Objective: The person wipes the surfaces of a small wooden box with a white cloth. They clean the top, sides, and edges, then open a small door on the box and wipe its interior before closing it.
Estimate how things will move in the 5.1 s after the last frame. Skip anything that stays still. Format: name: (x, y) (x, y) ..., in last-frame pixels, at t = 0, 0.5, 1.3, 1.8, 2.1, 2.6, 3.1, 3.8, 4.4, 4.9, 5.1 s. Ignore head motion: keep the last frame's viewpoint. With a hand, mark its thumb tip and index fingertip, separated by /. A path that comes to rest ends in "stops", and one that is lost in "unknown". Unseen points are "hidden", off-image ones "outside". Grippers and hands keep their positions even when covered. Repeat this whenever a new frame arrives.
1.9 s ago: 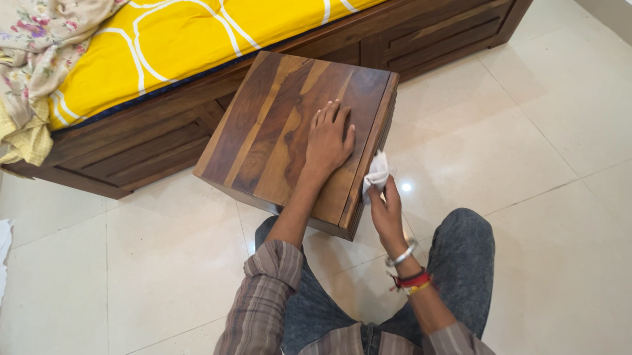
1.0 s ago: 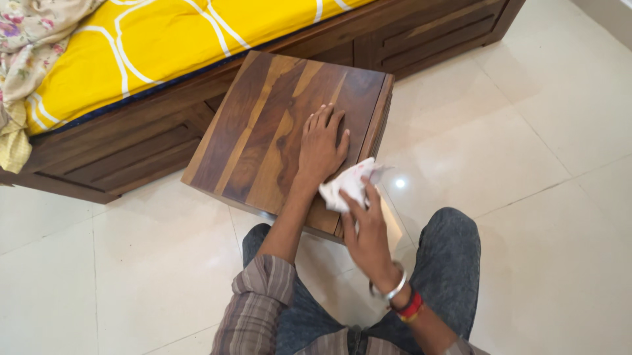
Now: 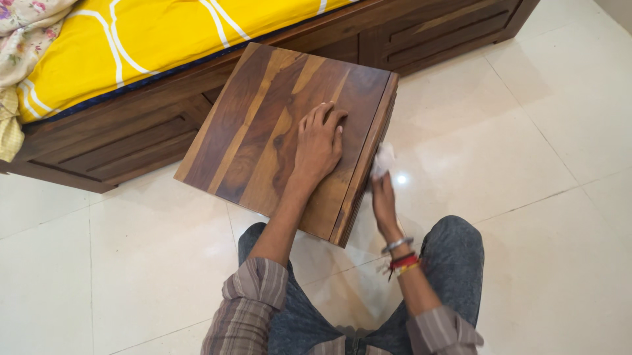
white cloth: (383, 161) (363, 218) (355, 235) (335, 221) (309, 211) (282, 207) (247, 196) (225, 187) (226, 191) (303, 219) (246, 191)
left hand: (338, 129)/(343, 114) (337, 128)/(340, 113) (338, 130)/(341, 114) (328, 125)/(335, 113) (267, 222)/(264, 209) (291, 221)/(262, 211) (260, 197)/(236, 196) (237, 190)/(220, 182) (232, 192)/(221, 187) (257, 204)/(242, 199) (254, 195)/(241, 191)
right hand: (375, 172)/(382, 161) (359, 224)/(364, 203) (357, 238)/(355, 231) (330, 245)/(330, 228) (295, 231)/(292, 206) (286, 155)/(283, 133) (279, 162)/(270, 134) stops

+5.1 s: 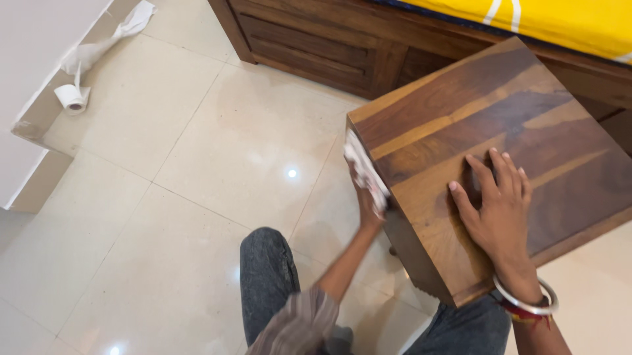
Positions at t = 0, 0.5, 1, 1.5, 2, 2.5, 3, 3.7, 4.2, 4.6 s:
white cloth: (365, 171) (400, 227) (420, 280) (403, 266) (453, 262) (357, 121) (350, 126) (438, 302) (418, 199) (438, 223)
small wooden box: (494, 166) (494, 166) (494, 166) (494, 166) (494, 166) (494, 166) (494, 166) (554, 200) (566, 214) (565, 210)
left hand: (371, 180)/(359, 166) (384, 218)/(369, 198) (418, 274)/(400, 254) (412, 274)/(403, 261) (461, 291)/(439, 249) (363, 132)/(342, 111) (353, 124)/(348, 116) (422, 280)/(410, 263) (410, 188)/(408, 176) (442, 227)/(432, 196)
right hand: (454, 186)/(472, 157) (454, 180)/(473, 151) (455, 179)/(474, 152) (455, 179)/(473, 153) (483, 172)/(481, 157) (494, 170)/(487, 162) (470, 169)/(502, 144) (565, 182)/(577, 148) (478, 215)/(491, 174) (478, 212)/(492, 171)

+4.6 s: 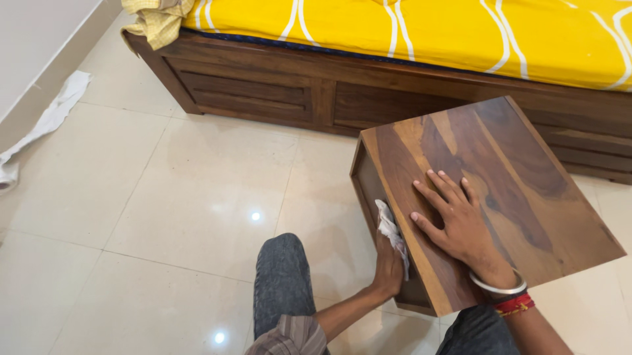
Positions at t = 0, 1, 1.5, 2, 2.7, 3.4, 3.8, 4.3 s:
white cloth: (391, 234) (379, 203) (367, 185) (360, 182) (379, 235) (409, 278) (407, 284) (363, 166)
left hand: (395, 237)/(382, 212) (387, 215)/(377, 192) (373, 192)/(368, 178) (362, 194)/(359, 182) (385, 248)/(376, 228) (413, 295)/(411, 268) (408, 305)/(406, 274) (372, 182)/(366, 164)

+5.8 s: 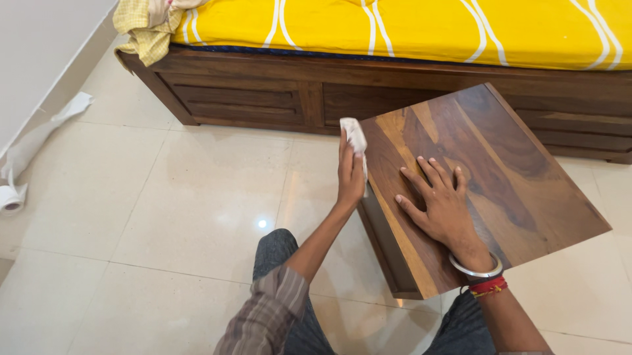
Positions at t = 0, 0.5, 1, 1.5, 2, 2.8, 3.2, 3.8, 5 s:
white cloth: (355, 143) (340, 155) (337, 137) (406, 174) (472, 223) (483, 219) (488, 166) (516, 168) (430, 145)
left hand: (353, 152)/(349, 133) (339, 152)/(341, 145) (342, 147)/(342, 132) (447, 197)/(459, 162) (418, 177)/(416, 146) (413, 172)/(404, 145) (413, 173)/(405, 145) (406, 161)/(396, 132) (397, 151)/(387, 132)
right hand: (399, 199)/(404, 170) (398, 198)/(404, 168) (398, 196)/(402, 169) (451, 177)/(447, 160) (466, 232)/(462, 205) (483, 232)/(481, 206) (480, 172)/(485, 150) (508, 176)/(505, 154) (419, 153)/(421, 130)

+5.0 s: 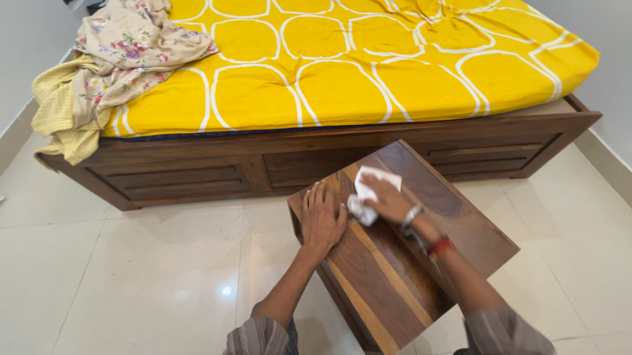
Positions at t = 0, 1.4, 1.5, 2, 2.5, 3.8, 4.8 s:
white cloth: (371, 191) (316, 197) (315, 203) (326, 225) (364, 255) (450, 308) (472, 269)
left hand: (342, 205)/(331, 188) (300, 234)/(284, 212) (290, 229)/(273, 207) (305, 219)/(296, 196) (355, 227)/(357, 203) (391, 248)/(389, 219) (398, 257)/(384, 222)
right hand: (363, 200)/(361, 179) (308, 207)/(303, 189) (308, 222)/(298, 201) (321, 235)/(309, 218) (354, 269)/(357, 248) (424, 314)/(448, 289) (461, 268)/(476, 246)

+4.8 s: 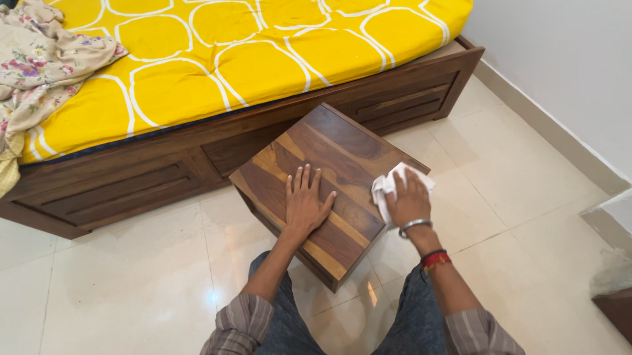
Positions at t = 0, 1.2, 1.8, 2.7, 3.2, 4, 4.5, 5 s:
white cloth: (397, 190) (349, 145) (321, 130) (396, 171) (369, 232) (356, 164) (350, 215) (340, 252)
small wooden box: (329, 191) (329, 191) (329, 191) (335, 191) (300, 189) (283, 178) (282, 183) (282, 183)
left hand: (335, 193)/(318, 169) (316, 182)/(298, 161) (315, 180)/(293, 160) (311, 182)/(295, 160) (264, 160)/(261, 142) (320, 176)/(307, 152) stops
right hand: (388, 192)/(396, 171) (346, 144)/(342, 127) (312, 133)/(311, 115) (396, 161)/(407, 162) (372, 225)/(385, 221) (358, 163)/(351, 162) (350, 211)/(347, 206) (338, 257)/(354, 225)

